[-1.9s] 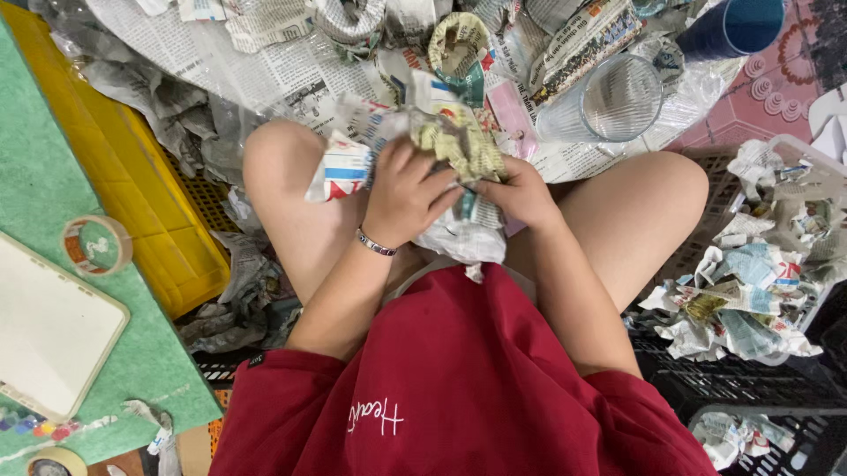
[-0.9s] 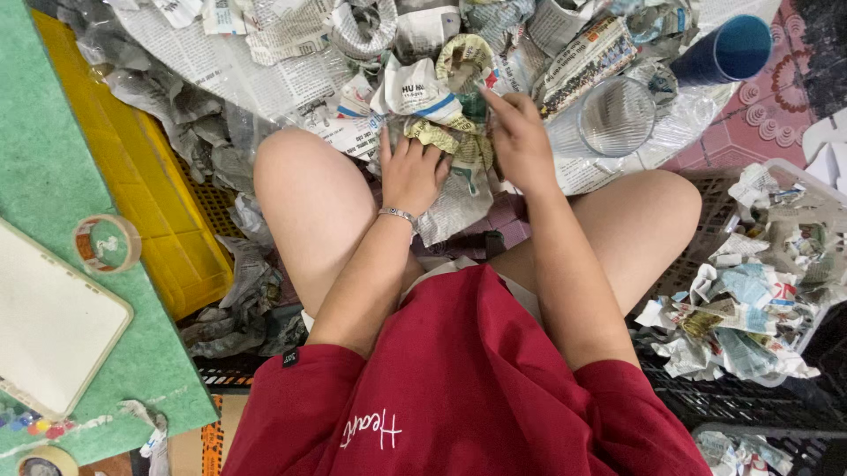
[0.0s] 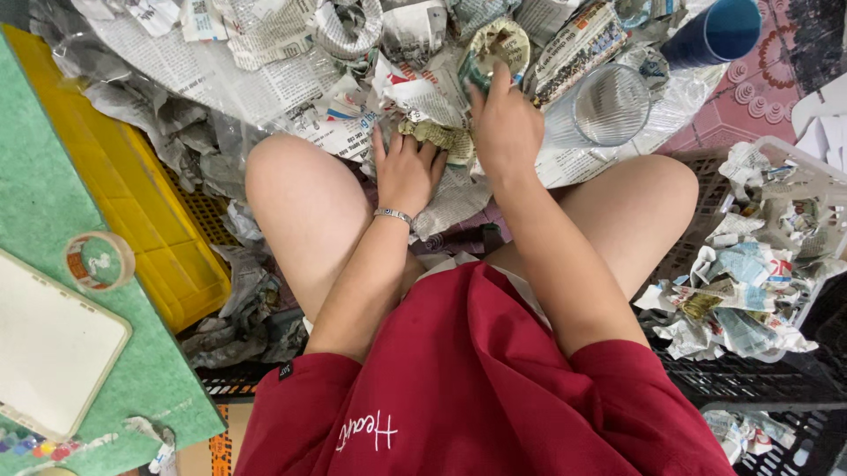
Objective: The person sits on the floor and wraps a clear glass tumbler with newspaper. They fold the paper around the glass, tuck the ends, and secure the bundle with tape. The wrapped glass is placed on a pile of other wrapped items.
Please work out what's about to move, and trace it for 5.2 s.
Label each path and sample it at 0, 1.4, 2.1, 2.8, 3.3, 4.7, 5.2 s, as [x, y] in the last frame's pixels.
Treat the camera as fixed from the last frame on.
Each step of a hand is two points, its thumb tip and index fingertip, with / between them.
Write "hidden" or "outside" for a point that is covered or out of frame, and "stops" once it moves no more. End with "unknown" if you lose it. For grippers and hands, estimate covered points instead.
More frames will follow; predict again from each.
clear ribbed glass tumbler: [596, 108] [596, 108] [596, 108] [596, 108] [596, 108] [443, 164] [433, 161]
crumpled newspaper sheet with red and blue print: [430, 132] [409, 151] [420, 124] [432, 130] [429, 120] [413, 107] [416, 114]
left hand: [443, 152]/[429, 150] [441, 197]/[451, 146] [431, 173]/[447, 133] [453, 178]/[452, 126] [453, 179]/[458, 130] [420, 147]/[422, 130] [414, 111]/[408, 100]
right hand: [472, 92]/[498, 68] [467, 124]/[469, 126] [454, 92]/[445, 84] [486, 173]/[512, 137] [487, 158]/[509, 118] [488, 166]/[488, 160] [476, 170]/[480, 159]

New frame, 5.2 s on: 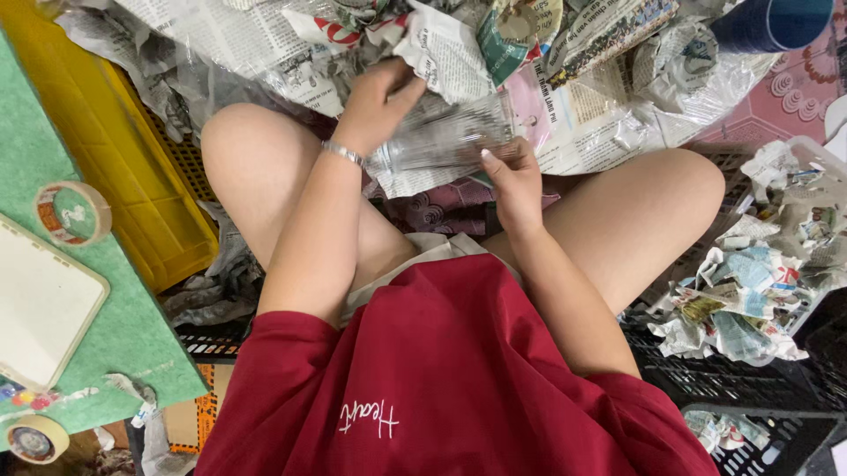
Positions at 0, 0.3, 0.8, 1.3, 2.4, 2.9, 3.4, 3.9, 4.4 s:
clear ribbed glass tumbler: [443, 139] [445, 135] [451, 131] [460, 142] [439, 150] [438, 152] [439, 135] [447, 126] [449, 121]
crumpled newspaper sheet with red and blue print: [430, 86] [433, 89] [433, 89] [433, 89] [423, 103] [412, 99] [413, 92] [424, 91] [422, 88]
left hand: [427, 81]/[422, 67] [449, 198]/[444, 113] [449, 163]/[446, 103] [432, 154]/[451, 122] [408, 185]/[419, 137] [408, 180]/[429, 134] [420, 175]/[419, 116] [424, 164]/[411, 101] [436, 158]/[439, 101]
right hand: [489, 153]/[494, 141] [482, 149]/[487, 145] [487, 156]/[500, 115] [502, 150]/[523, 102] [498, 90]/[497, 99] [483, 58]/[493, 61] [498, 131]/[518, 97] [496, 162]/[518, 107] [511, 131]/[515, 123]

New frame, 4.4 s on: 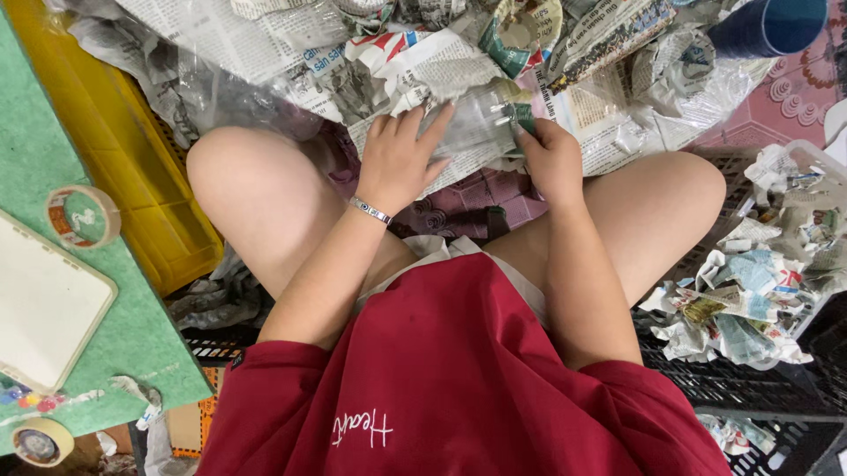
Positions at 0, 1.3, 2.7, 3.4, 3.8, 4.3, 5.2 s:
clear ribbed glass tumbler: [459, 126] [466, 125] [486, 126] [485, 132] [463, 142] stops
crumpled newspaper sheet with red and blue print: [434, 93] [439, 92] [461, 100] [458, 105] [419, 113] [443, 102] [454, 108]
left hand: [446, 162]/[450, 105] [457, 168]/[437, 101] [459, 174]/[481, 110] [469, 173]/[474, 114] [458, 145]/[473, 119] [458, 143]/[474, 115] [461, 145]/[475, 128]
right hand: [520, 135]/[524, 127] [500, 155]/[510, 134] [501, 156]/[521, 152] [549, 106]/[556, 95] [449, 86]/[430, 80] [502, 44]/[491, 46] [531, 66]/[542, 69]

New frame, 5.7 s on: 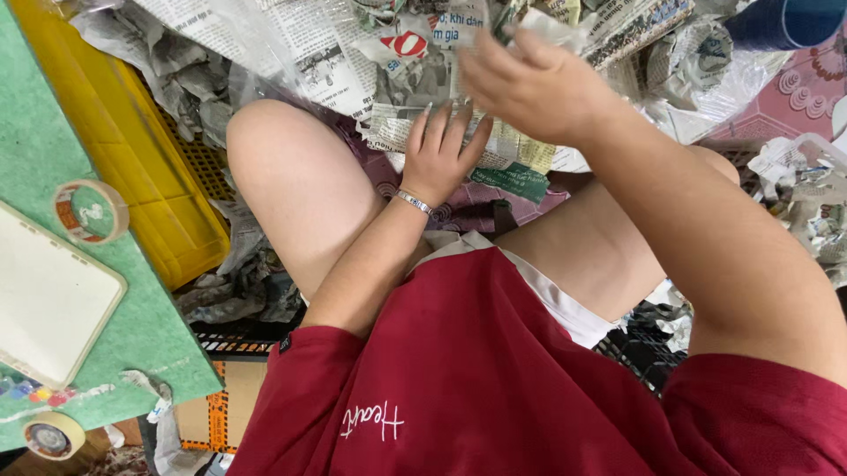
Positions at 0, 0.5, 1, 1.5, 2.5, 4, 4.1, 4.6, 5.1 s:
clear ribbed glass tumbler: [471, 128] [489, 134] [492, 127] [497, 112] hidden hidden hidden hidden hidden
crumpled newspaper sheet with red and blue print: [450, 95] [470, 103] [478, 93] [485, 97] [477, 103] [477, 108] [477, 109] [478, 113] [479, 125]
left hand: [471, 139]/[485, 119] [467, 145]/[484, 124] [465, 140]/[484, 114] [464, 130]/[486, 90] [476, 161]/[483, 99] [492, 159]/[463, 98] [491, 158]/[456, 87] [471, 157]/[466, 65] [466, 178]/[482, 117]
right hand: [498, 94]/[470, 64] [524, 94]/[529, 88] [572, 81]/[547, 65] [586, 105]/[637, 98] [539, 110]/[534, 85] [498, 158]/[504, 98] [500, 160]/[503, 98] [499, 162]/[501, 94] [511, 165]/[502, 100]

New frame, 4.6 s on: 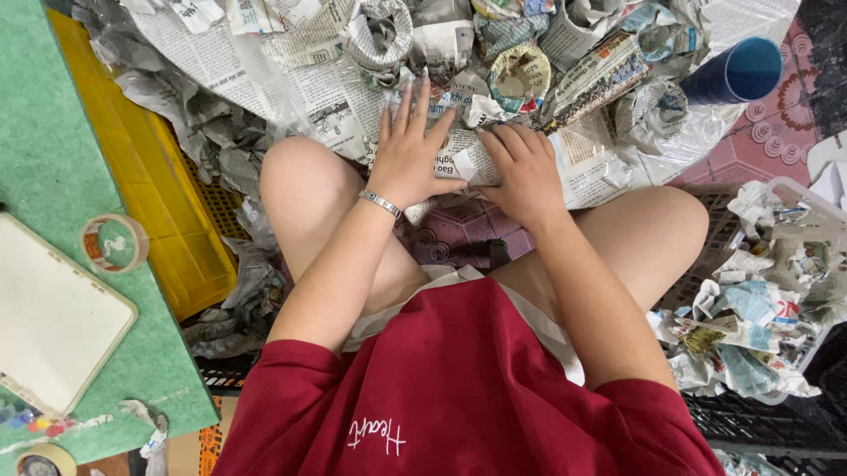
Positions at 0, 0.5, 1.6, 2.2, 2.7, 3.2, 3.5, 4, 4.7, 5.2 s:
crumpled newspaper sheet with red and blue print: [463, 148] [465, 159] [467, 157] [467, 165] [474, 163] [484, 193] [481, 223] [485, 222] [470, 208] [475, 195]
left hand: [459, 187]/[451, 107] [455, 206]/[466, 151] [452, 197]/[464, 134] [445, 180]/[479, 125] [448, 184]/[478, 141] [470, 181]/[499, 173] [477, 208]/[479, 204] [473, 214]/[475, 181] [490, 232]/[470, 180] [493, 229]/[466, 185]
right hand: [484, 192]/[482, 131] [495, 194]/[485, 137] [480, 191]/[483, 130] [481, 192]/[497, 128] [472, 201]/[507, 155] [484, 212]/[503, 190] [499, 204]/[498, 213] [515, 230]/[522, 173] [453, 247]/[487, 189] [483, 181]/[506, 165]

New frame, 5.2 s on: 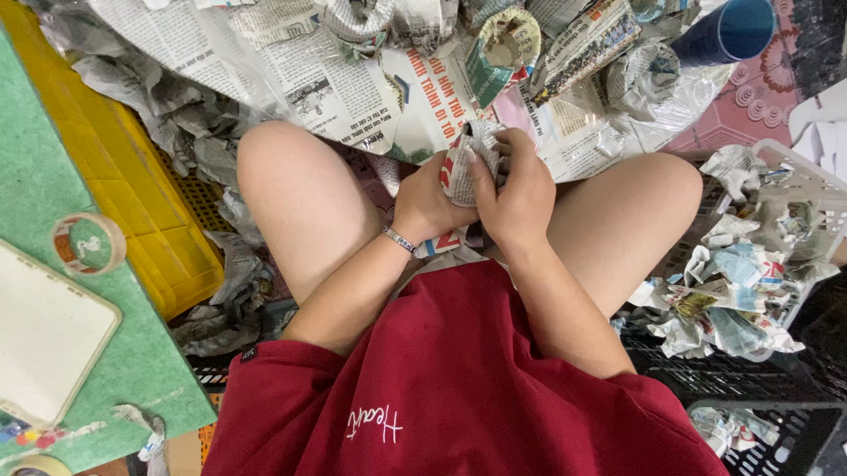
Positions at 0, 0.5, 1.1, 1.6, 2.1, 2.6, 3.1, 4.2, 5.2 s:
crumpled newspaper sheet with red and blue print: [466, 176] [468, 184] [473, 191] [475, 186] [473, 196] [465, 179] [471, 185] [482, 187] [480, 234]
left hand: [486, 211]/[457, 166] [482, 218]/[457, 161] [467, 222]/[457, 163] [477, 220]/[460, 160] [472, 235]/[464, 165] [471, 193]/[468, 165] [486, 211]/[460, 165] [463, 218]/[461, 169] [495, 226]/[517, 224]
right hand: [474, 161]/[498, 143] [480, 162]/[492, 174] [476, 196]/[480, 193] [490, 169]/[520, 155] [490, 215]/[488, 182] [456, 227]/[443, 202] [487, 173]/[496, 168] [469, 210]/[468, 202] [498, 264]/[468, 221]

